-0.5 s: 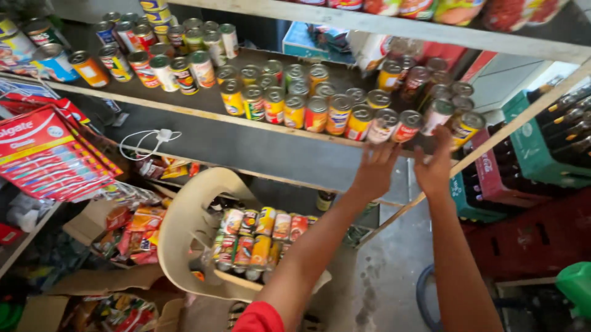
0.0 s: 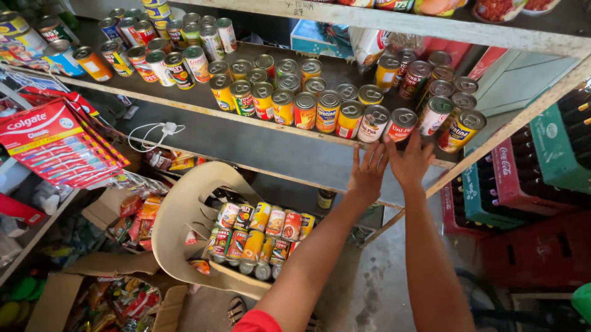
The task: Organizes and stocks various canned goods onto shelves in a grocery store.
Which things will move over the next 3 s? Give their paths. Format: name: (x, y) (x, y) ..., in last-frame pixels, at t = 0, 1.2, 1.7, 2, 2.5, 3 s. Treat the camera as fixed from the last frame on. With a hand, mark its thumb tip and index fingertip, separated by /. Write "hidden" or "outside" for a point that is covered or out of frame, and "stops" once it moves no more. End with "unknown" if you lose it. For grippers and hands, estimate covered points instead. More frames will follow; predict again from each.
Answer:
red-orange Uni Pak can: hidden (282, 276) (277, 266) (272, 265) (269, 266) (265, 264)
left hand: (377, 184)/(387, 149) (257, 285)/(259, 253) (248, 283)/(264, 265) (248, 285)/(261, 263) (258, 289)/(276, 277) (262, 294)/(271, 275)
right hand: (385, 139)/(413, 127) (280, 284)/(288, 290) (272, 274)/(283, 273) (287, 273)/(308, 261) (298, 263)/(315, 256) (301, 274)/(314, 264)

